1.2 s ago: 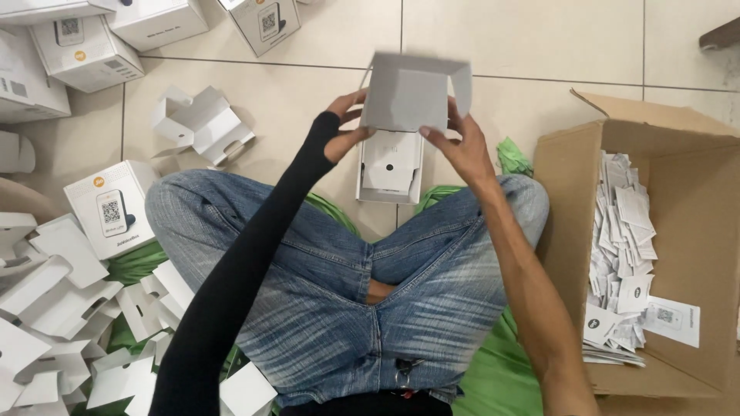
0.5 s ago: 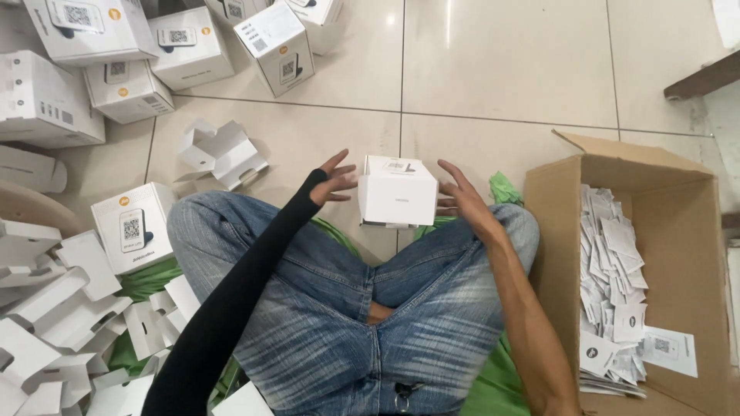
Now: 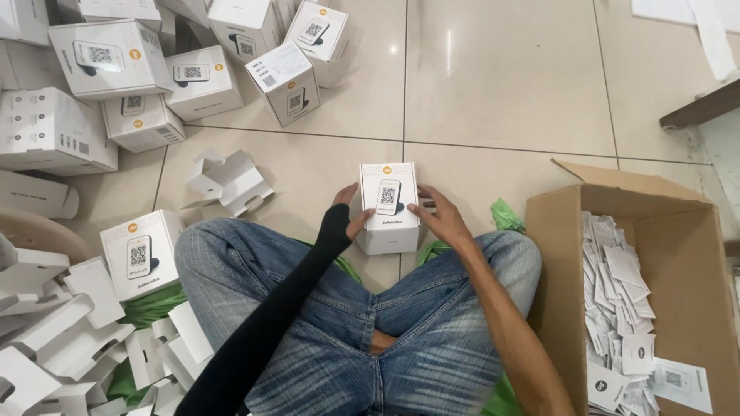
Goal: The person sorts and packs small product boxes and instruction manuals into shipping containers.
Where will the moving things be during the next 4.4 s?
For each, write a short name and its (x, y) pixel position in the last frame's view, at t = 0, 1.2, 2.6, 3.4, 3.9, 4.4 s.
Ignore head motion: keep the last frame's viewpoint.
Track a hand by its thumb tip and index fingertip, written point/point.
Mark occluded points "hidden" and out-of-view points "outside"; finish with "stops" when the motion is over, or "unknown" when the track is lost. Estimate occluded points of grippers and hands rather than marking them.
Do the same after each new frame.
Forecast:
small white product box: (388, 206) (405, 173) hidden hidden outside outside
small white product box: (283, 83) (283, 83) (283, 83) (253, 63) (340, 127) (386, 212)
left hand: (372, 211)/(352, 182) (391, 174)/(374, 145) (364, 222)/(357, 168) (286, 118)/(249, 99) (340, 153)/(317, 125) (374, 233)/(353, 202)
right hand: (409, 209)/(421, 186) (427, 179)/(438, 153) (385, 216)/(388, 179) (286, 95)/(293, 48) (372, 144)/(383, 119) (417, 220)/(418, 201)

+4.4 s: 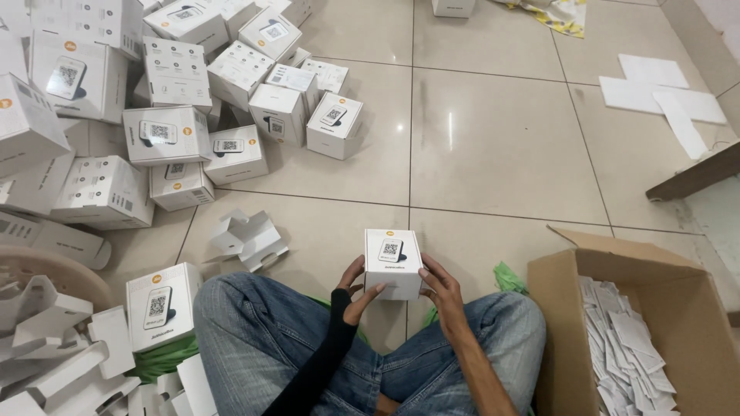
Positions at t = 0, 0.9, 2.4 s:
small white product box: (392, 263) (383, 256) (434, 273)
left hand: (380, 287)/(360, 257) (392, 312)/(358, 269) (535, 313)/(550, 272)
right hand: (421, 273)/(421, 256) (411, 291)/(422, 272) (624, 363)/(631, 346)

